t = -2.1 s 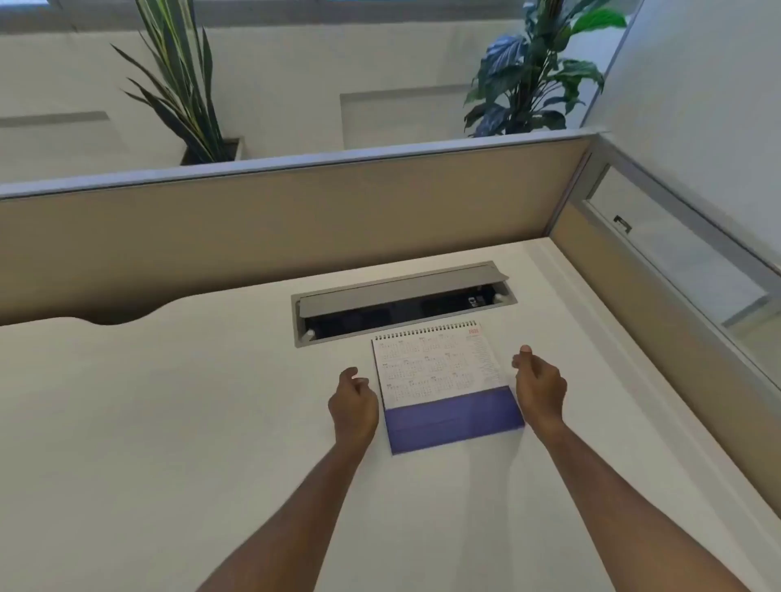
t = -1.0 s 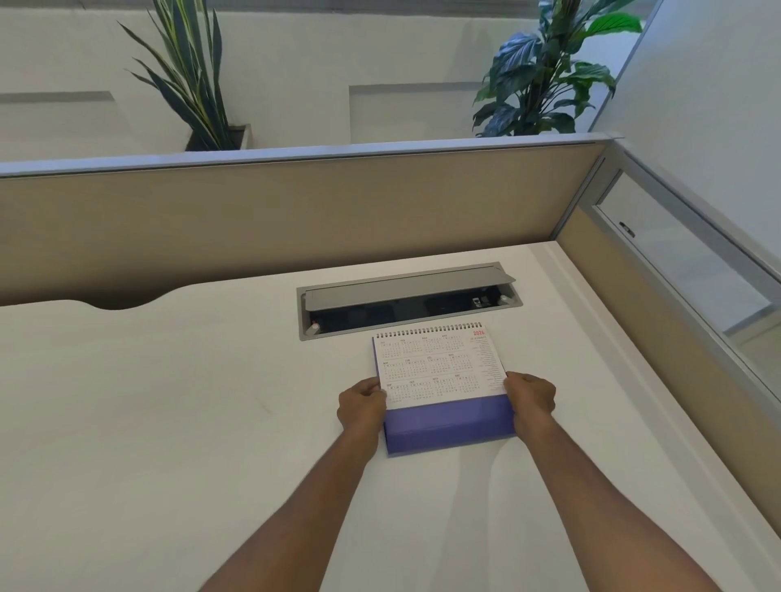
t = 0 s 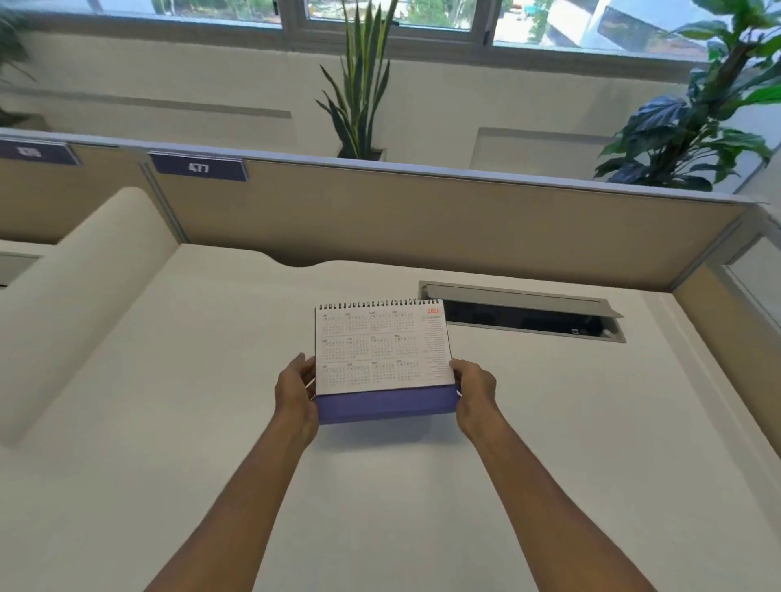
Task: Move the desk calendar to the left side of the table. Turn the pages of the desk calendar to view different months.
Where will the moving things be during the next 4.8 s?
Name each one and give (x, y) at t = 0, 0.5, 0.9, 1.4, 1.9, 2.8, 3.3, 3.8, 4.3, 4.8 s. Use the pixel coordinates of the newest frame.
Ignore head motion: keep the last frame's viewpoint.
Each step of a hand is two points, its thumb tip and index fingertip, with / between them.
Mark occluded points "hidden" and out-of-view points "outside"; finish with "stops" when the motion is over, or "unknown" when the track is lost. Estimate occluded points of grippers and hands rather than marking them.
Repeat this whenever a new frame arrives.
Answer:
spiral-bound desk calendar with purple base: (384, 360) (313, 366) (293, 370) (301, 381) (308, 389) (293, 390) (291, 393) (302, 390) stops
left hand: (305, 358)/(320, 362) (219, 380)/(241, 382) (206, 384)/(224, 390) (227, 401)/(250, 389) (238, 413)/(260, 412) (208, 363)/(213, 391) (211, 367)/(216, 398) (202, 421)/(220, 422) (235, 449)/(234, 435) (241, 449)/(233, 458)
right hand: (446, 370)/(439, 371) (390, 384)/(374, 373) (365, 372)/(347, 369) (365, 379)/(355, 380) (366, 388)/(357, 388) (346, 331)/(346, 345) (344, 331)/(347, 345) (372, 382)/(371, 384) (360, 403)/(363, 398) (365, 408)/(369, 404)

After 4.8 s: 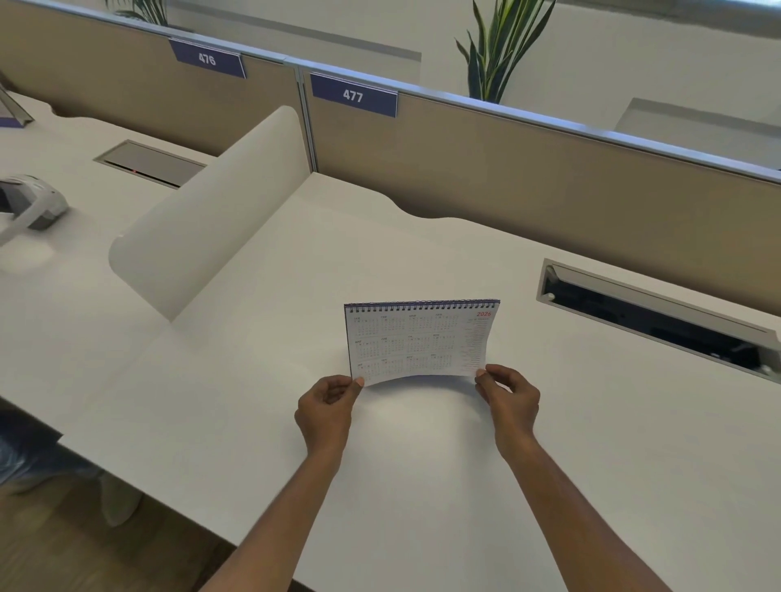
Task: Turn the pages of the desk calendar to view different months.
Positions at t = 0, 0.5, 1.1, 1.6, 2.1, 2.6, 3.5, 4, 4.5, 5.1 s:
left hand: (362, 377)/(353, 383) (368, 386)/(357, 385) (363, 390)/(350, 381) (336, 354)/(348, 349) (347, 306)/(342, 300) (348, 299)/(348, 298) (348, 300)/(347, 298) (338, 292)/(346, 310) (346, 368)/(346, 359) (360, 375)/(351, 369)
right hand: (480, 374)/(484, 371) (480, 380)/(488, 376) (495, 380)/(496, 376) (519, 359)/(509, 348) (506, 302)/(502, 296) (497, 294)/(495, 295) (499, 299)/(493, 296) (502, 298)/(491, 307) (483, 364)/(484, 361) (477, 370)/(480, 367)

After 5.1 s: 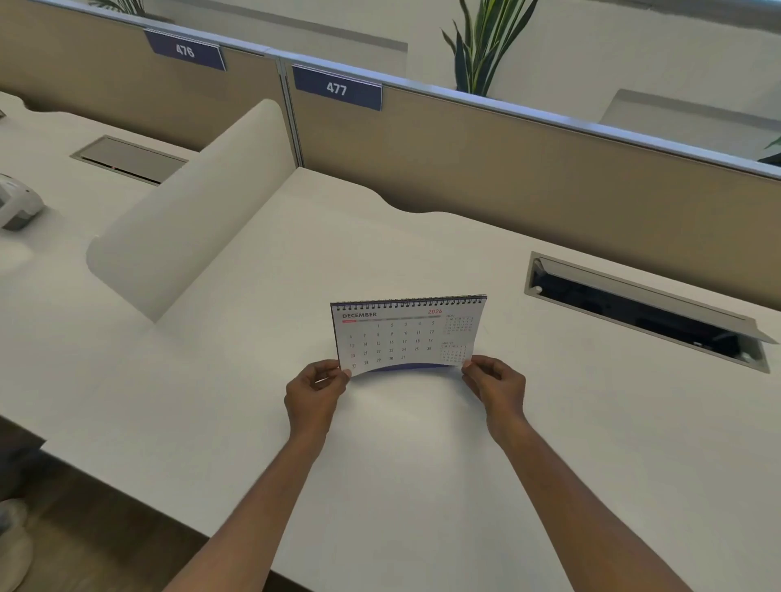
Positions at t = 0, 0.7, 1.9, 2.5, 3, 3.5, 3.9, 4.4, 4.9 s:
spiral-bound desk calendar with purple base: (406, 334) (408, 342) (406, 332) (406, 333) (406, 333) (404, 335) (405, 334) (407, 339) (412, 349)
left hand: (349, 373)/(339, 367) (349, 383)/(340, 377) (333, 298)/(332, 295) (333, 296)/(336, 306) (310, 314)/(328, 327) (337, 370)/(339, 361) (348, 370)/(338, 368) (348, 384)/(341, 380) (339, 379)/(334, 367)
right hand: (465, 365)/(468, 362) (478, 371)/(478, 362) (485, 285)/(478, 286) (488, 287)/(474, 305) (490, 312)/(479, 321) (470, 357)/(469, 354) (467, 364)/(471, 360) (473, 370)/(476, 367) (496, 362)/(486, 357)

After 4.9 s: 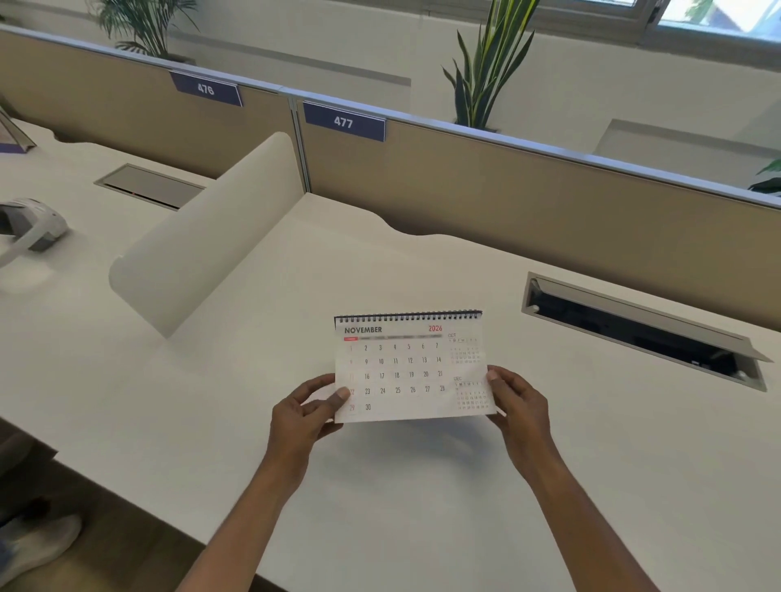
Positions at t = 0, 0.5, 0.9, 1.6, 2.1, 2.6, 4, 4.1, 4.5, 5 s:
spiral-bound desk calendar with purple base: (411, 363) (411, 352) (406, 346) (405, 350) (406, 350) (408, 350) (409, 358) (409, 360) (410, 363) (415, 363)
left hand: (342, 390)/(337, 379) (332, 348)/(335, 326) (338, 305)/(337, 298) (340, 307)/(341, 321) (335, 375)/(339, 367) (353, 389)/(347, 388) (350, 407)/(345, 400) (347, 407)/(342, 399) (348, 410)/(340, 407) (329, 378)/(336, 369)
right hand: (492, 376)/(483, 371) (503, 330)/(493, 326) (492, 311)/(485, 308) (478, 372)/(477, 369) (470, 373)/(468, 369) (466, 380)/(471, 376) (474, 383)/(480, 379) (475, 384)/(478, 380) (482, 392)/(484, 387) (494, 369)/(485, 356)

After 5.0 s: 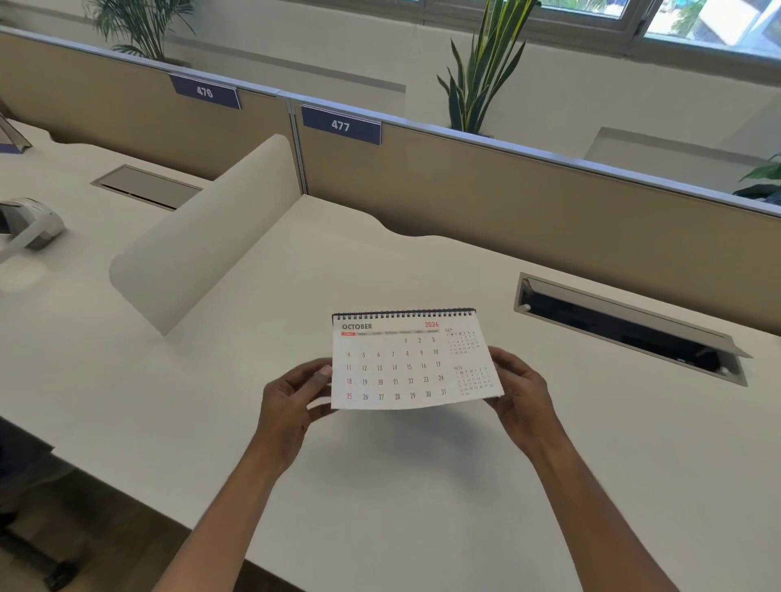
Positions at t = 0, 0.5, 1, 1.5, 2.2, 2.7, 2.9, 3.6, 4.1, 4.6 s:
spiral-bound desk calendar with purple base: (410, 356) (402, 341) (400, 343) (402, 346) (403, 346) (403, 348) (405, 355) (408, 345) (401, 341) (400, 340)
left hand: (327, 370)/(334, 361) (339, 309)/(336, 305) (335, 309)/(335, 313) (331, 370)/(331, 361) (345, 380)/(338, 374) (349, 383)/(344, 386) (348, 385)/(346, 386) (326, 337)/(332, 329) (336, 303)/(335, 295) (335, 306)/(335, 308)
right hand: (486, 362)/(478, 349) (476, 309)/(473, 304) (465, 317)/(466, 304) (462, 367)/(469, 357) (462, 374)/(464, 372) (466, 380)/(467, 375) (469, 376)/(470, 373) (494, 337)/(489, 325) (479, 300)/(474, 300) (476, 302)/(470, 301)

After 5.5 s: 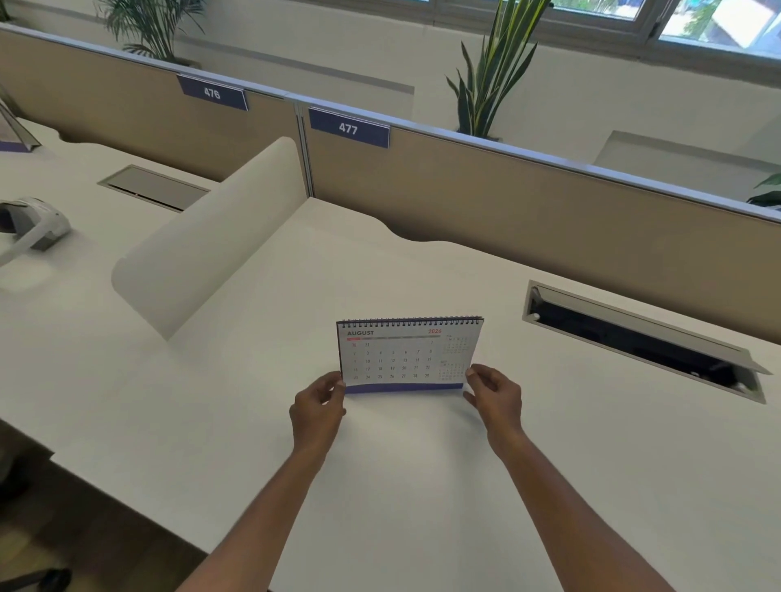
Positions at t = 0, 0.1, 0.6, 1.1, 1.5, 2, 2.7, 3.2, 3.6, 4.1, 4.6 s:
left hand: (340, 384)/(341, 376) (343, 389)/(343, 381) (351, 393)/(342, 384) (347, 392)/(342, 392) (353, 398)/(344, 401) (341, 393)/(339, 387) (349, 376)/(335, 365) (337, 325)/(337, 316) (341, 316)/(339, 318) (335, 318)/(337, 326) (332, 379)/(333, 366)
right hand: (471, 373)/(471, 370) (470, 375)/(471, 372) (464, 384)/(472, 381) (472, 385)/(475, 384) (474, 382)/(479, 379) (483, 377)/(479, 375) (501, 359)/(496, 354) (496, 330)/(489, 325) (486, 311)/(484, 314) (486, 317)/(479, 322) (477, 378)/(478, 368)

